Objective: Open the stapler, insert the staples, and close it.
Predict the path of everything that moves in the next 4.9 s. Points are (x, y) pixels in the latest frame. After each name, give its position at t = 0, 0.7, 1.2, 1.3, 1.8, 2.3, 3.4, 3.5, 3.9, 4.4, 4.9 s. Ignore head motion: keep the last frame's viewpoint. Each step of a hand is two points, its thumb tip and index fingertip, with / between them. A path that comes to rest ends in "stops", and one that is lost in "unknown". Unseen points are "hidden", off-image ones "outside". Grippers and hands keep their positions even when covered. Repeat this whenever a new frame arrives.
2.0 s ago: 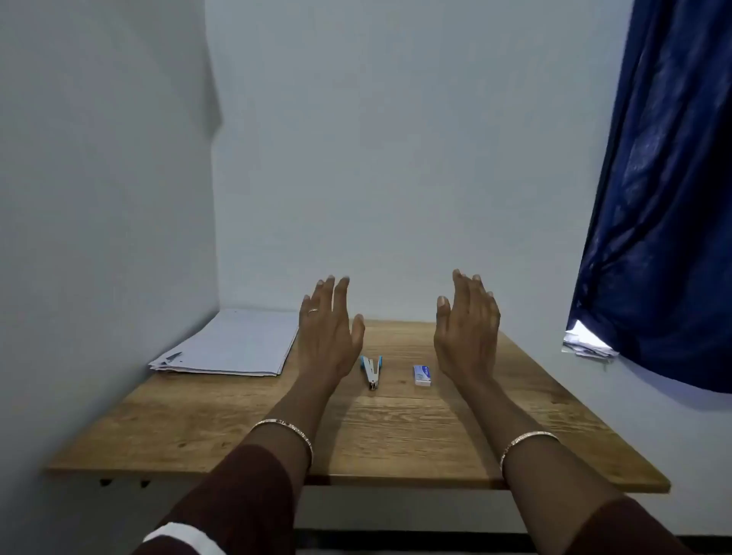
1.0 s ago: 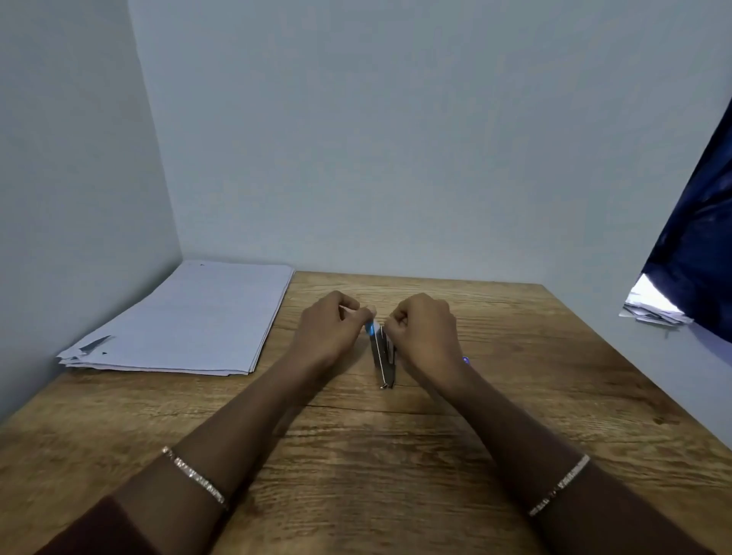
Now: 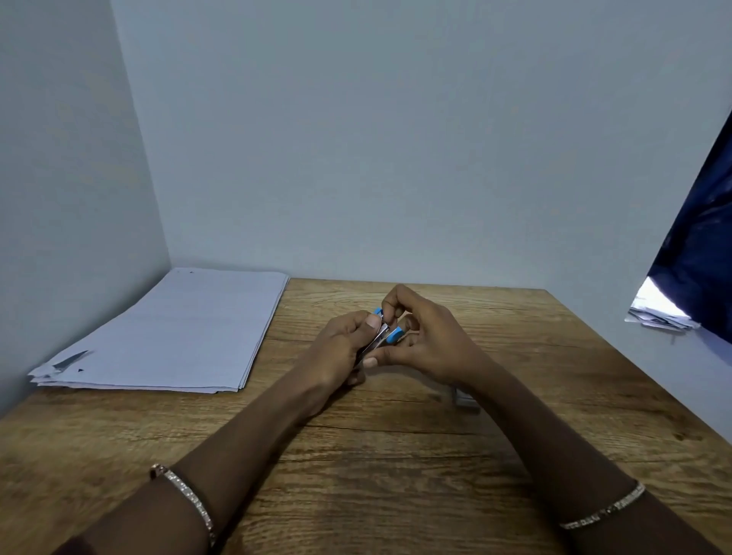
silver stapler with blue tips: (377, 339) (360, 327) (361, 326) (372, 327) (361, 366) (367, 377) (371, 381) (368, 376) (374, 368) (375, 376) (356, 369)
left hand: (379, 312)/(389, 341) (341, 282)/(361, 304) (300, 256)/(346, 288) (297, 253)/(346, 298) (374, 297)/(398, 333) (364, 317)/(388, 333) (355, 323)/(393, 331) (349, 321)/(375, 323) (365, 304)/(385, 309) (357, 315)/(387, 324) (364, 300)/(372, 323)
right hand: (365, 363)/(388, 322) (352, 349)/(389, 322) (397, 299)/(405, 294) (412, 295)/(418, 288) (384, 299)/(389, 288) (380, 314)/(376, 310) (367, 352)/(375, 347) (370, 352)/(380, 343) (363, 340)/(375, 321) (370, 349)/(371, 338) (369, 330)/(361, 347)

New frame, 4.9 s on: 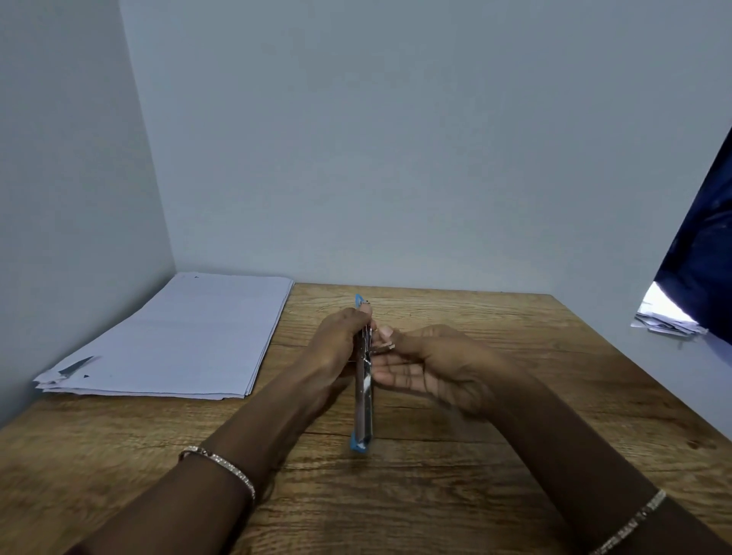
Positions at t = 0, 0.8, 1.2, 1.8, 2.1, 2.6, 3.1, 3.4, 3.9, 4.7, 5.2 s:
silver stapler with blue tips: (364, 375) (366, 372) (371, 370) (372, 373) (373, 375) (372, 371) (377, 378) (376, 378) (367, 368) (345, 352) (344, 352)
left hand: (371, 305)/(378, 329) (371, 297)/(384, 316) (375, 297)/(385, 314) (377, 301)/(385, 322) (376, 303)/(389, 317) (376, 299)/(386, 321) (379, 309)/(390, 325) (377, 308)/(391, 327) (361, 300)/(371, 319) (328, 295)/(345, 313) (326, 295)/(341, 313)
right hand: (376, 335)/(367, 353) (373, 344)/(374, 339) (389, 344)/(373, 337) (380, 351)/(368, 355) (388, 357)/(373, 361) (374, 355)/(363, 355) (383, 358)/(382, 363) (385, 360)/(387, 362) (387, 337)/(387, 334) (355, 472)/(346, 470) (332, 472)/(317, 458)

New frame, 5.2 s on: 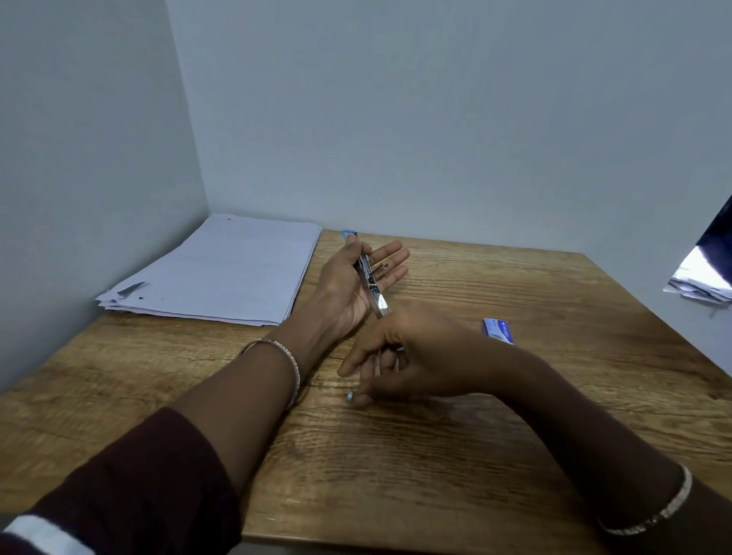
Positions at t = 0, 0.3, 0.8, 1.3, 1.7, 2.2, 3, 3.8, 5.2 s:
silver stapler with blue tips: (374, 292) (373, 288) (373, 295) (380, 302) (385, 312) (395, 323) (390, 317) (386, 312) (384, 311)
small blue staple box: (498, 332) (498, 332) (498, 332) (498, 332) (513, 326) (465, 261) (431, 256) (432, 255) (417, 251)
tiny piece of staples: (350, 396) (392, 346) (439, 291) (450, 312) stops
left hand: (358, 237)/(373, 254) (357, 237)/(373, 252) (355, 239)/(373, 250) (370, 242)/(387, 255) (412, 253)/(401, 265) (438, 279)/(440, 270) (417, 260)/(407, 265) (410, 258)/(402, 250) (403, 254)/(389, 252)
right hand: (364, 390)/(350, 378) (354, 392)/(349, 392) (438, 292)/(443, 293) (451, 305)/(452, 308) (501, 361)/(492, 323) (455, 290)/(450, 251) (436, 283)/(447, 268) (459, 264)/(456, 262) (447, 272)/(445, 257)

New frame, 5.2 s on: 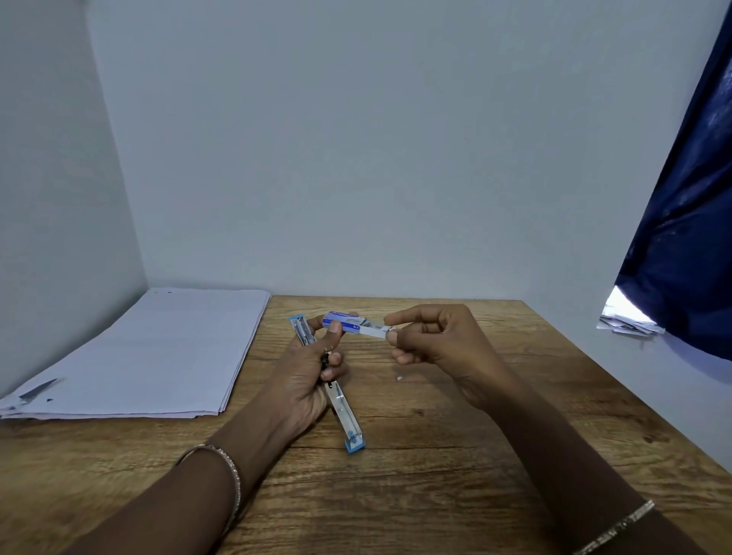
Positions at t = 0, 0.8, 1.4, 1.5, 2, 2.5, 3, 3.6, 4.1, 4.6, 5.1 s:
silver stapler with blue tips: (331, 385) (341, 391) (349, 395) (349, 396) (356, 400) (370, 402) (380, 395) (387, 390) (387, 392) (388, 402) (387, 408)
small blue staple box: (355, 325) (367, 331) (403, 335) (432, 354) (439, 376) stops
left hand: (345, 325)/(333, 321) (364, 331)/(360, 314) (369, 334)/(365, 323) (360, 325)/(362, 331) (340, 317)/(362, 346) (354, 326)/(374, 341) (353, 322)/(374, 328) (367, 322)/(381, 327) (360, 324)/(377, 329) (360, 331)/(382, 338) (377, 336)/(416, 330)
right hand: (390, 339)/(387, 323) (382, 349)/(380, 319) (422, 354)/(421, 349) (455, 367)/(453, 362) (460, 393)/(464, 380) (374, 355)/(386, 348) (365, 359)/(377, 347) (369, 368)/(380, 355) (364, 364)/(375, 355) (381, 374)/(373, 357) (383, 356)/(385, 345)

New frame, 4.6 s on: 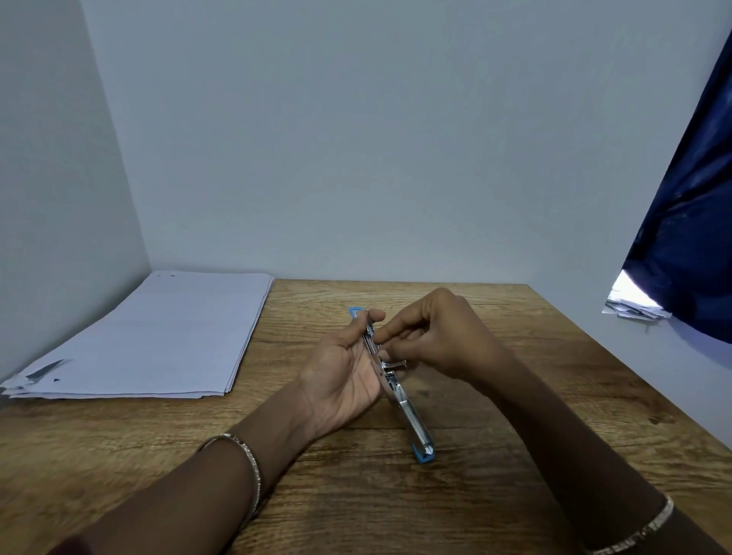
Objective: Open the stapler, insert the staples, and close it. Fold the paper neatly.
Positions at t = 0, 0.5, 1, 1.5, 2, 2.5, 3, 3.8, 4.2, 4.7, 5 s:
silver stapler with blue tips: (392, 383) (392, 389) (386, 387) (369, 387) (371, 382) (367, 376) (341, 330) (359, 308) (379, 315) (362, 358) (362, 366)
left hand: (365, 313)/(387, 319) (382, 318)/(421, 312) (382, 325)/(419, 323) (371, 330)/(403, 337) (365, 323)/(406, 323) (361, 315)/(397, 321) (339, 304)/(355, 298) (378, 297)/(380, 299) (329, 279)/(361, 298) (307, 314)/(317, 314) (293, 342)/(300, 339)
right hand: (386, 355)/(378, 338) (387, 337)/(390, 327) (387, 329)/(384, 328) (392, 318)/(372, 311) (369, 345)/(374, 329) (383, 334)/(363, 324) (350, 353)/(351, 341) (365, 334)/(350, 328) (385, 317)/(362, 318) (363, 355)/(368, 358) (354, 367)/(371, 373)

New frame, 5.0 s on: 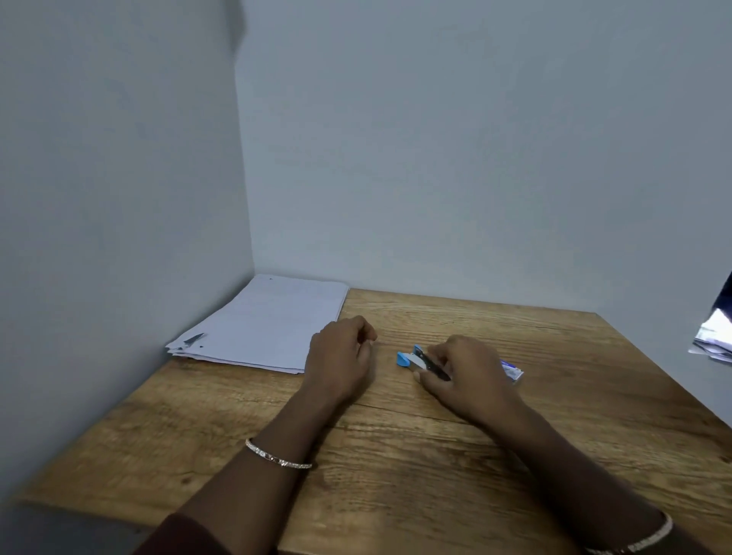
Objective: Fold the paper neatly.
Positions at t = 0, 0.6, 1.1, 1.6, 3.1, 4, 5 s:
white paper sheet with printed back: (272, 322) (267, 316) (266, 311) (259, 305) (315, 431) (320, 428) (315, 438)
left hand: (369, 339)/(374, 338) (291, 344)/(295, 354) (294, 341)/(295, 335) (313, 318)/(310, 318) (270, 483)/(261, 495) (246, 504)/(277, 459) (334, 550)/(366, 512)
right hand: (418, 365)/(433, 373) (390, 380)/(390, 387) (390, 382)/(388, 388) (310, 342)/(303, 317) (399, 453)/(399, 452) (396, 448)/(422, 448) (414, 480)/(390, 453)

